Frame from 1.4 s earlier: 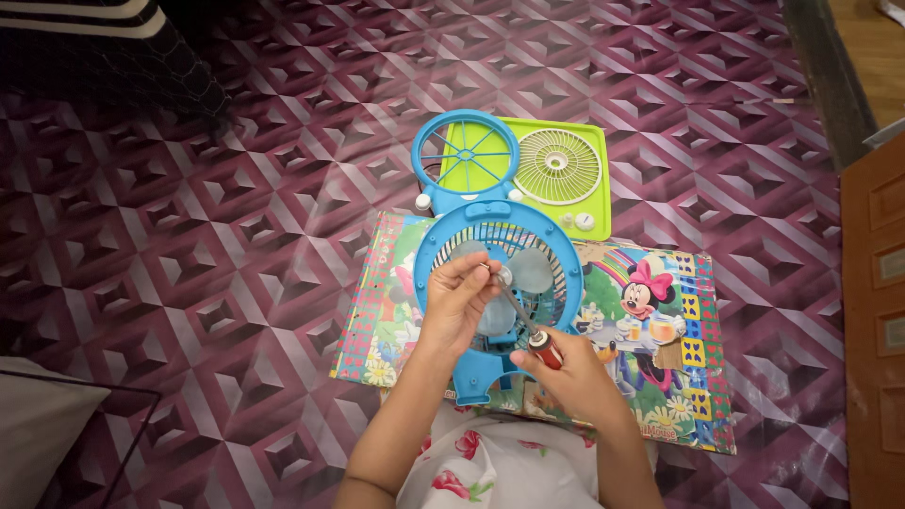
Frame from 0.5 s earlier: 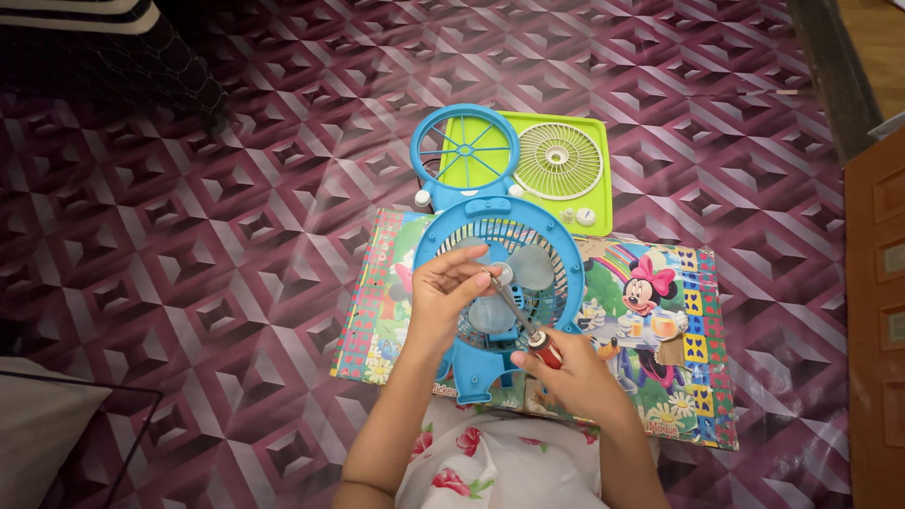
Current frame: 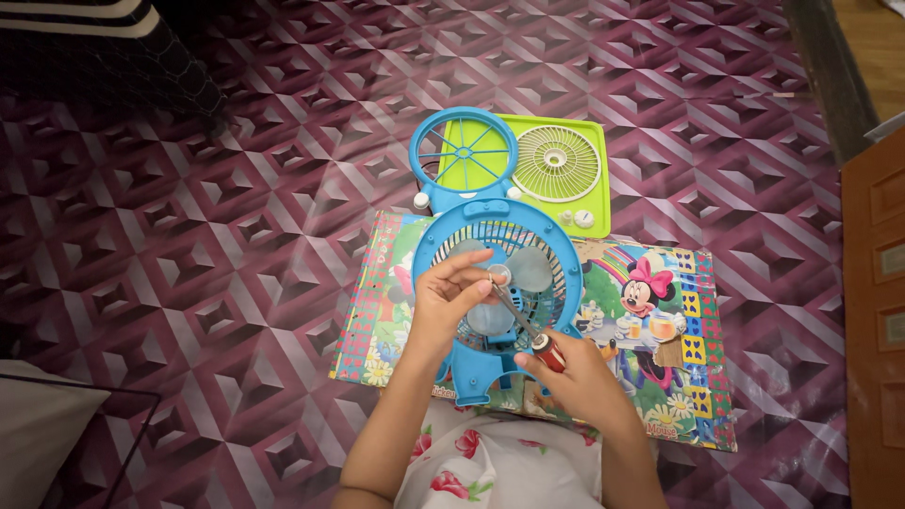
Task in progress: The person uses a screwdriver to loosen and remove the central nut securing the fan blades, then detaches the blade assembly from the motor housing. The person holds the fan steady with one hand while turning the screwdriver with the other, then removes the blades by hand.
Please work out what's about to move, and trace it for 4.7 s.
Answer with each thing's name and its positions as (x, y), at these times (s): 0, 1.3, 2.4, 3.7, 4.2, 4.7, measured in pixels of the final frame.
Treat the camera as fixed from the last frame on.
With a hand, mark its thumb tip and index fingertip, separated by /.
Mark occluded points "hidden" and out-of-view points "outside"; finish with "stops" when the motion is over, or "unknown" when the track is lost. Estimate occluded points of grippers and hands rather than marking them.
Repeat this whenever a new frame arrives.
screwdriver with stars-and-stripes handle: (539, 341) (530, 342) (584, 346) (591, 353) (601, 360) (558, 357)
left hand: (486, 285)/(488, 257) (482, 285)/(494, 281) (514, 319)/(520, 294) (476, 374)/(463, 312) stops
right hand: (517, 357)/(542, 367) (512, 362)/(529, 367) (631, 385)/(663, 347) (597, 365)/(649, 324) (610, 373)/(661, 329) (563, 389)/(582, 325)

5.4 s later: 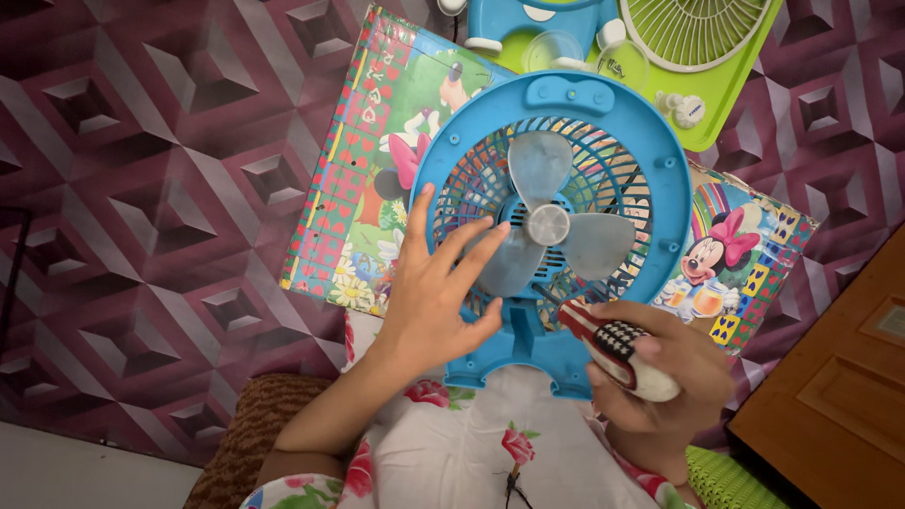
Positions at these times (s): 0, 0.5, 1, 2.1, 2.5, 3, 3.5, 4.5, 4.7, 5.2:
screwdriver with stars-and-stripes handle: (605, 341) (581, 345) (591, 350) (617, 359) (613, 331) (664, 343) (703, 346) (699, 391) stops
left hand: (496, 302)/(505, 227) (499, 306)/(510, 229) (501, 310)/(512, 220) (584, 357)/(632, 250) (598, 346)/(647, 259) (533, 295)/(570, 233) (529, 296)/(565, 243) (541, 325)/(571, 257) (549, 336)/(579, 267) (546, 321)/(579, 272)
right hand: (582, 357)/(649, 336) (563, 360)/(592, 340) (573, 364)/(595, 328) (602, 392)/(626, 347) (580, 344)/(640, 303) (633, 356)/(693, 323) (687, 353)/(776, 337) (715, 424)/(806, 421) (746, 432)/(827, 420) (771, 439)/(839, 426)

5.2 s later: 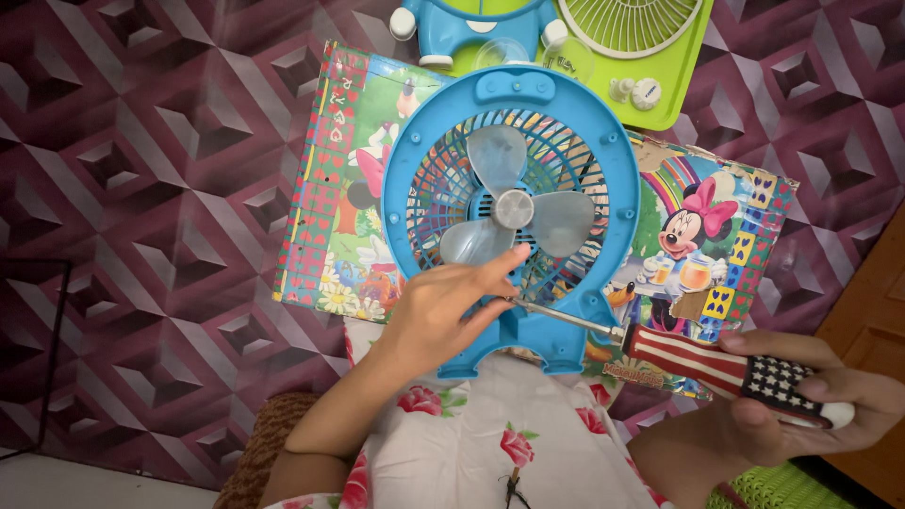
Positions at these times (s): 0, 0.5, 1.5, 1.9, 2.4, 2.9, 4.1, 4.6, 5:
screwdriver with stars-and-stripes handle: (686, 358) (682, 360) (656, 364) (652, 351) (657, 337) (651, 344) (595, 337) (552, 319) (533, 308)
left hand: (510, 303)/(524, 249) (504, 298)/(525, 249) (498, 290)/(539, 254) (492, 293)/(530, 249) (455, 261)/(424, 204) (408, 256)/(358, 165) (392, 288)/(379, 186) (396, 287)/(382, 184) (396, 278)/(381, 177)
right hand: (755, 400)/(827, 380) (743, 403)/(819, 377) (667, 394)/(764, 378) (685, 378)/(750, 367) (661, 348)/(755, 347) (656, 354)/(760, 345) (589, 358)/(637, 324) (537, 342)/(559, 312) (547, 357)/(547, 312)

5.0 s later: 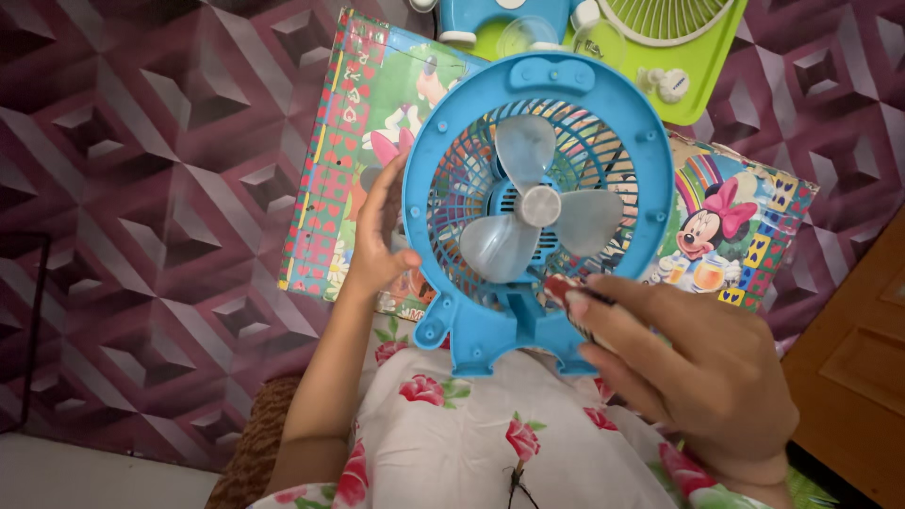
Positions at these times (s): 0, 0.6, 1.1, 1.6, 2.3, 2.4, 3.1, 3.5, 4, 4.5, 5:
screwdriver with stars-and-stripes handle: (574, 298) (599, 330) (608, 357) (615, 356) (570, 303) (560, 289) (591, 317) (579, 303) (575, 288) (576, 296) (596, 317)
left hand: (418, 262)/(402, 157) (571, 358)/(553, 272) (593, 342)/(622, 240) (591, 331)/(621, 212) (571, 315)/(576, 203) (569, 306)/(573, 194) (573, 315)/(588, 213) (575, 321)/(596, 214) (579, 317)/(594, 209) (575, 319)/(620, 227) (581, 324)/(624, 226)
right hand: (586, 349)/(590, 303) (573, 309)/(627, 278) (612, 370)/(597, 316) (604, 379)/(600, 336) (555, 316)/(576, 266) (548, 301)/(580, 242) (582, 347)/(595, 291) (574, 329)/(589, 266) (574, 324)/(593, 271) (574, 325)/(598, 275) (579, 343)/(600, 286)

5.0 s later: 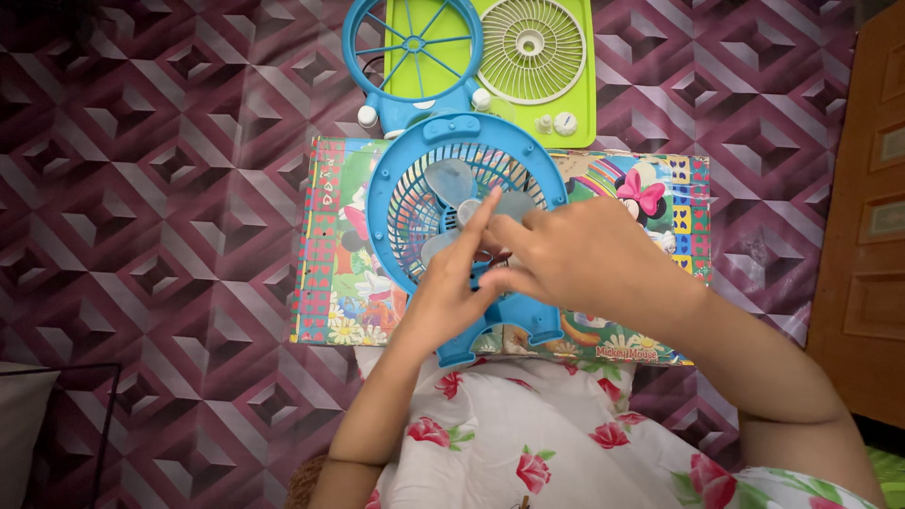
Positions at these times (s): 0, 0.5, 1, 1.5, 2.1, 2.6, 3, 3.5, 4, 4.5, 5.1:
screwdriver with stars-and-stripes handle: (499, 257) (508, 263) (509, 263) (506, 267) (516, 265) (594, 230) (622, 255) (620, 261) (617, 262) (616, 264) (609, 264)
left hand: (509, 282)/(493, 189) (505, 285)/(498, 193) (506, 282)/(496, 193) (503, 287)/(479, 190) (488, 291)/(464, 196) (477, 289)/(452, 203) (480, 283)/(455, 212) (475, 276)/(448, 206) (474, 274)/(445, 208) (476, 277)/(447, 210) (477, 279)/(454, 214)
right hand: (495, 281)/(493, 233) (503, 292)/(490, 242) (507, 292)/(495, 244) (506, 300)/(485, 247) (514, 286)/(500, 241) (622, 232)/(644, 186) (685, 248)/(706, 229) (687, 252)/(699, 236) (683, 253)/(693, 237) (684, 255)/(694, 239) (676, 253)/(681, 238)

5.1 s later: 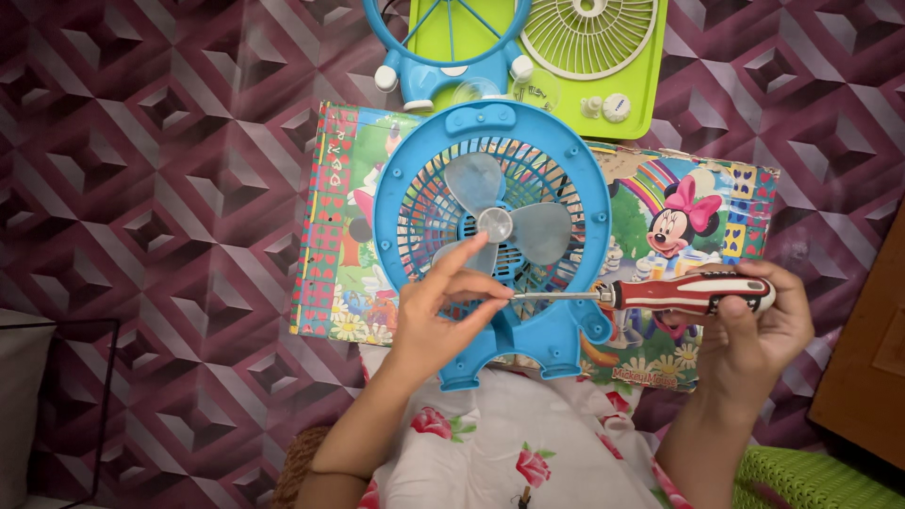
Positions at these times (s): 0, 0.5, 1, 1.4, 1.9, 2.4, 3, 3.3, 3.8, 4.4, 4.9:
screwdriver with stars-and-stripes handle: (651, 294) (684, 306) (639, 314) (611, 313) (587, 322) (559, 316) (506, 304) (496, 299) (483, 301) (491, 312) hidden
blue fan housing with translucent blades: (492, 232) (492, 232) (491, 235) (502, 239) (507, 240) (512, 241) (510, 241) (509, 240) (508, 238) (500, 231) (484, 232)
left hand: (500, 304)/(482, 233) (445, 274)/(400, 209) (403, 272)/(381, 215) (399, 293)/(386, 222) (399, 298)/(388, 225) (400, 299)/(393, 229) (400, 301)/(393, 230) (398, 299)/(392, 228) (395, 299)/(391, 226) (396, 303)/(389, 223) (383, 309)/(366, 218)
right hand: (736, 302)/(743, 278) (763, 331)/(795, 307) (669, 330)/(714, 307) (631, 339)/(670, 309) (612, 355)/(627, 317) (582, 349)/(596, 313) (515, 334)/(514, 304) (504, 329)/(502, 301) (520, 343)/(472, 318) (474, 333)/(507, 298) (453, 307)/(466, 267)

